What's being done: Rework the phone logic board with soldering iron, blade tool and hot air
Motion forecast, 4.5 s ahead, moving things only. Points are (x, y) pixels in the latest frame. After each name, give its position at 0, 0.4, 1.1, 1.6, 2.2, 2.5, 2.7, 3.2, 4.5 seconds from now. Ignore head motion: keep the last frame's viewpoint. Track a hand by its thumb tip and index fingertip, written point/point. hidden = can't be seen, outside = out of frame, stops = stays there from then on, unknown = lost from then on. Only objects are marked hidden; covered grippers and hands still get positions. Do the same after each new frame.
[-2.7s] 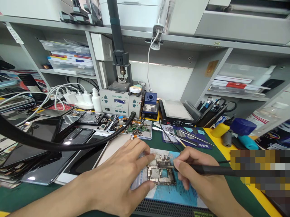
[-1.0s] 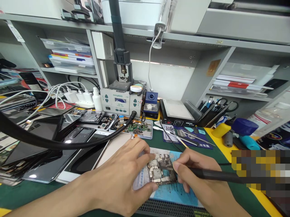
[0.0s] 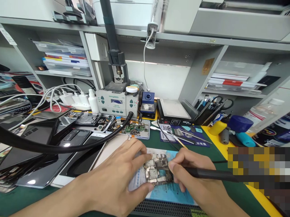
black-handled soldering iron: (208, 174) (210, 172) (215, 175) (214, 181) (214, 182) (212, 181) (212, 180) (213, 180) (205, 175)
left hand: (148, 185)/(153, 166) (147, 185)/(154, 163) (142, 184)/(158, 158) (143, 185)/(158, 158) (144, 185)/(158, 158) (143, 183)/(157, 158) (143, 183)/(157, 157) (145, 185)/(154, 159) (150, 184)/(143, 175)
right hand: (169, 160)/(177, 177) (170, 159)/(178, 174) (175, 165)/(185, 175) (174, 168)/(180, 175) (172, 170)/(179, 175) (173, 172)/(179, 178) (175, 168)/(181, 176) (175, 170)/(182, 178) (172, 168)/(176, 172)

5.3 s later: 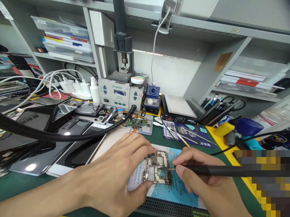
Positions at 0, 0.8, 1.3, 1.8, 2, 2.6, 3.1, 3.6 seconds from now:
black-handled soldering iron: (211, 171) (211, 166) (211, 164) (211, 161) (211, 161) (212, 163) (218, 161) (217, 164)
left hand: (145, 182)/(158, 159) (145, 183)/(158, 159) (144, 184)/(162, 160) (144, 185)/(165, 158) (144, 184)/(166, 157) (143, 185)/(166, 157) (141, 182)/(157, 178) (142, 179)/(156, 174)
right hand: (175, 161)/(174, 170) (172, 156)/(176, 173) (174, 156)/(177, 170) (175, 154)/(179, 169) (175, 155)/(180, 170) (176, 156)/(178, 169) (185, 157)/(188, 169) (182, 159)/(187, 171)

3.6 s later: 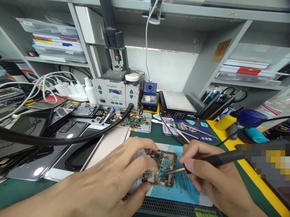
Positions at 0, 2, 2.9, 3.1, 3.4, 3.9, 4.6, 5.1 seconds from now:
black-handled soldering iron: (217, 160) (208, 192) (209, 193) (209, 193) (211, 193) stops
left hand: (140, 179)/(154, 174) (141, 183)/(162, 157) stops
right hand: (180, 157)/(186, 168) (180, 174)/(180, 182) unknown

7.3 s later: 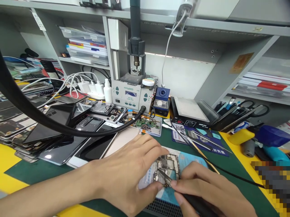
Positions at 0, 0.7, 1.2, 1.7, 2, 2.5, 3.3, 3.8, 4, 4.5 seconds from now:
black-handled soldering iron: hidden (200, 206) (217, 193) (231, 171) (231, 171) (229, 169) (225, 162) (220, 176) (220, 177) (225, 166)

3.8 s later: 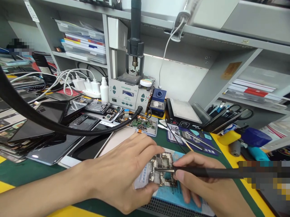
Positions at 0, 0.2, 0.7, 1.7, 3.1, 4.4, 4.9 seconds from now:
black-handled soldering iron: (211, 172) (210, 174) (215, 163) (206, 153) stops
right hand: (170, 170)/(173, 171) (169, 168)/(172, 169) (179, 154)/(176, 156) (172, 153)/(174, 165) (171, 154)/(177, 170) stops

